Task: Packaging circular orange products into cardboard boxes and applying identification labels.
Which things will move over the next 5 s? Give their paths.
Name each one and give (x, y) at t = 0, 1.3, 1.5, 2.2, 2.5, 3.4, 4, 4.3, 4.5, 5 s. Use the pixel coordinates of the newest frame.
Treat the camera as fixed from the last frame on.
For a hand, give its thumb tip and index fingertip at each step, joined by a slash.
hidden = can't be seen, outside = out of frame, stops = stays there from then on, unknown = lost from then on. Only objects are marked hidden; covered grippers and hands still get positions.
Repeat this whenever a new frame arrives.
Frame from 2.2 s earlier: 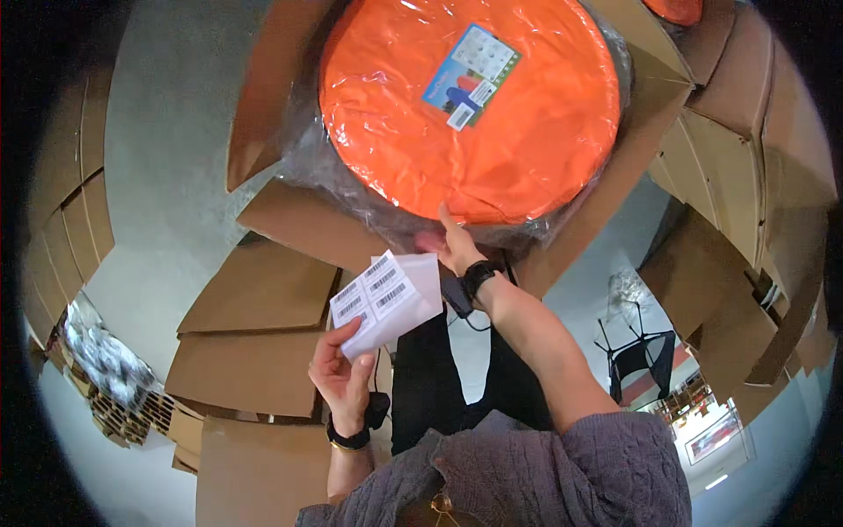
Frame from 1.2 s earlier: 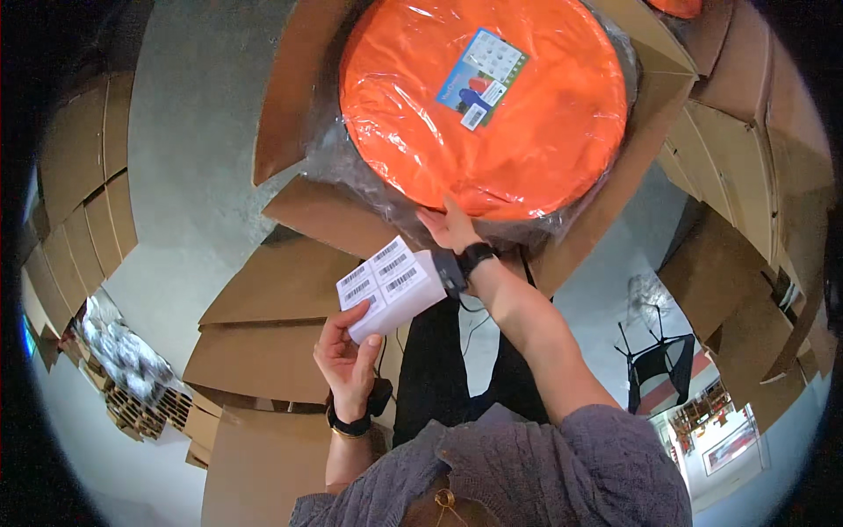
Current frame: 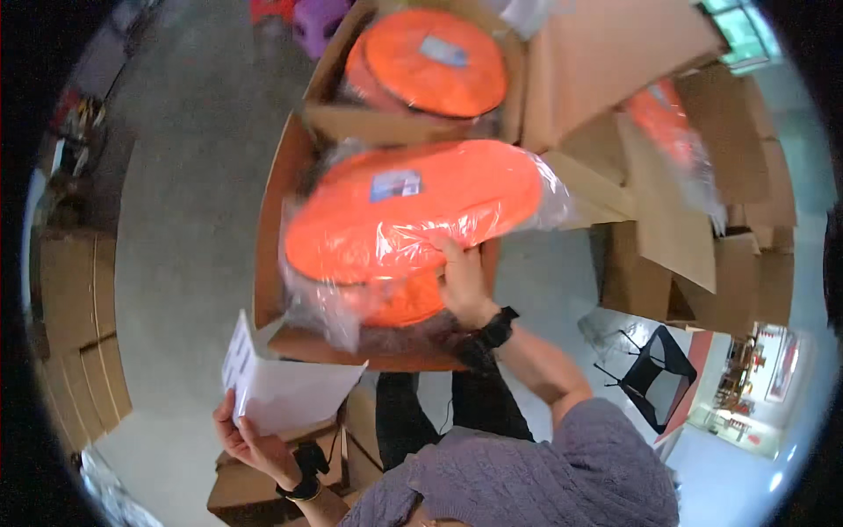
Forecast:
white barcode label sheet: (279, 382) (613, 255) (617, 228) (619, 172) (617, 184) (658, 152) (576, 293) (434, 336) (387, 336) (380, 327)
round orange product in plastic bag: (414, 211) (775, 118) (706, 80) (656, 93) (656, 89) (667, 104) stops
left hand: (240, 417)/(231, 395) (603, 299)/(574, 251) (631, 237)/(594, 200) (631, 179)/(609, 158) (627, 197)/(607, 179) (661, 188)/(656, 156) (562, 346)/(558, 306) (437, 359)/(429, 340) (406, 352)/(398, 340) (393, 347)/(383, 337)

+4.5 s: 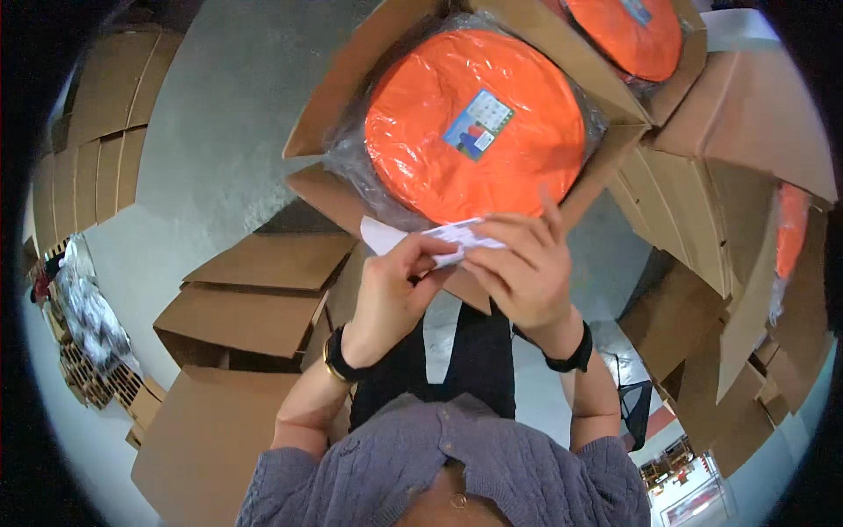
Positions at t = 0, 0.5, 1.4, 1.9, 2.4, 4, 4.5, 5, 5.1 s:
white barcode label sheet: (435, 241) (425, 219) (409, 210) (357, 196) (341, 209) (607, 238) (786, 293) (792, 341) (776, 383)
round orange product in plastic bag: (474, 128) (474, 128) (474, 128) (475, 130) (477, 123) hidden hidden (801, 226) (801, 226)
left hand: (445, 270)/(444, 252) (427, 248)/(421, 232) (396, 247)/(377, 227) (340, 230)/(324, 216) (305, 234)/(289, 220) (417, 350)/(376, 222) (774, 366)/(790, 327) (771, 374)/(789, 360) (750, 412)/(772, 399)
right hand: (473, 264)/(483, 253) (448, 236)/(452, 226) (475, 165)/(474, 174) (448, 211)/(440, 215) (455, 211)/(451, 206) unknown

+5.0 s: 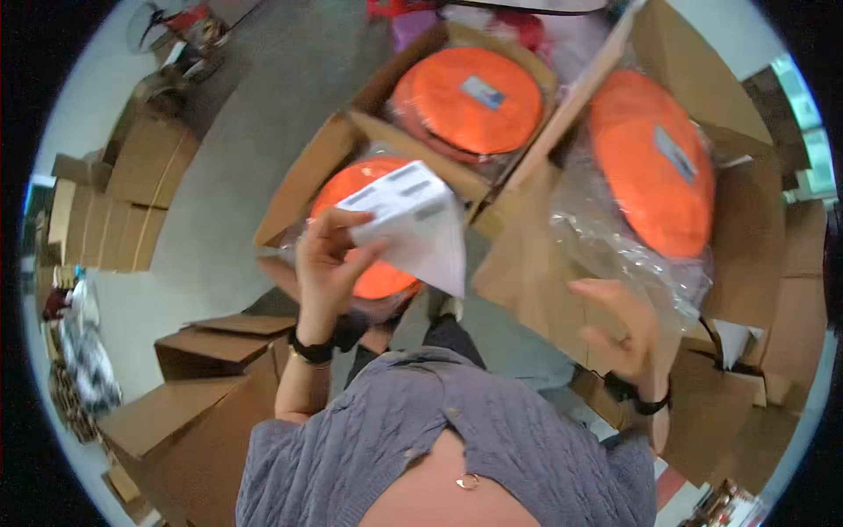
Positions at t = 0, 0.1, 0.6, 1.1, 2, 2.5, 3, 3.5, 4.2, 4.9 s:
white barcode label sheet: (412, 221) (407, 239) (358, 297) (315, 293) (321, 355) (310, 349) (311, 338) (294, 342) (302, 296) (345, 267)
round orange product in plastic bag: (369, 221) (369, 221) (369, 221) (369, 221) (369, 221) (361, 231) (360, 233) (311, 215) (304, 315) (693, 446)
small barcode sticker: hidden hidden (289, 276) (343, 238) (396, 241) (395, 241) hidden hidden hidden hidden
left hand: (372, 243)/(357, 222) (351, 267)/(338, 242) (259, 286)/(261, 272) (247, 278)/(247, 265) (296, 321)/(290, 313) (290, 314)/(284, 307) (282, 308)/(275, 300) (259, 316)/(249, 304) (248, 287)/(233, 276) (503, 301)/(539, 290)
right hand: (585, 326)/(589, 280) (487, 326)/(500, 267) (296, 286)/(301, 272) (344, 243)/(345, 235) (395, 237)/(400, 240) (400, 284)/(405, 293) (405, 283)/(411, 289) (355, 253)/(357, 240) (406, 281)/(408, 254) unknown

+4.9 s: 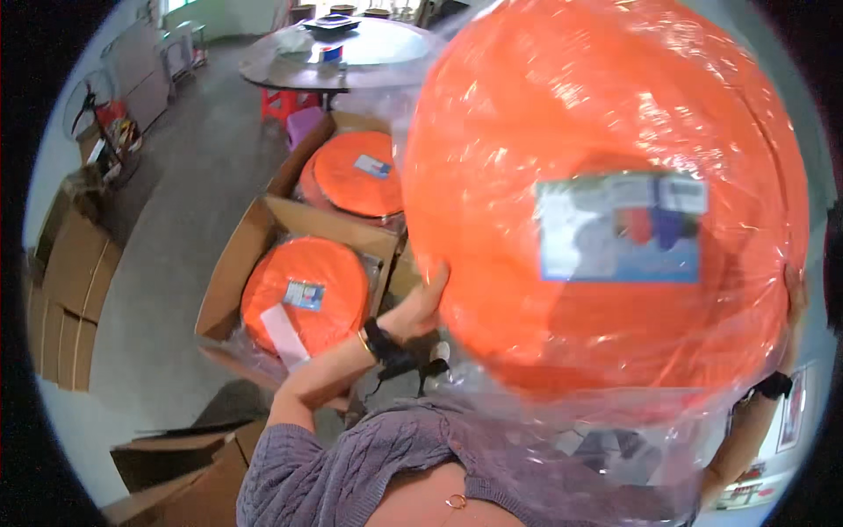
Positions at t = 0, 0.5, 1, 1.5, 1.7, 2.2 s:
round orange product in plastic bag: (606, 204) (609, 147) (591, 169) (577, 178) (565, 176) (536, 178)
left hand: (442, 260)/(466, 257) (533, 95)/(531, 96) (522, 221)/(526, 191) (489, 219)/(480, 217) (491, 221)/(476, 225) (438, 214)/(430, 215)
right hand: (785, 269)/(775, 252) (670, 193)/(669, 183) (581, 231)/(576, 227) (574, 245)/(569, 246) (560, 250)/(553, 254) (550, 263)/(549, 266)

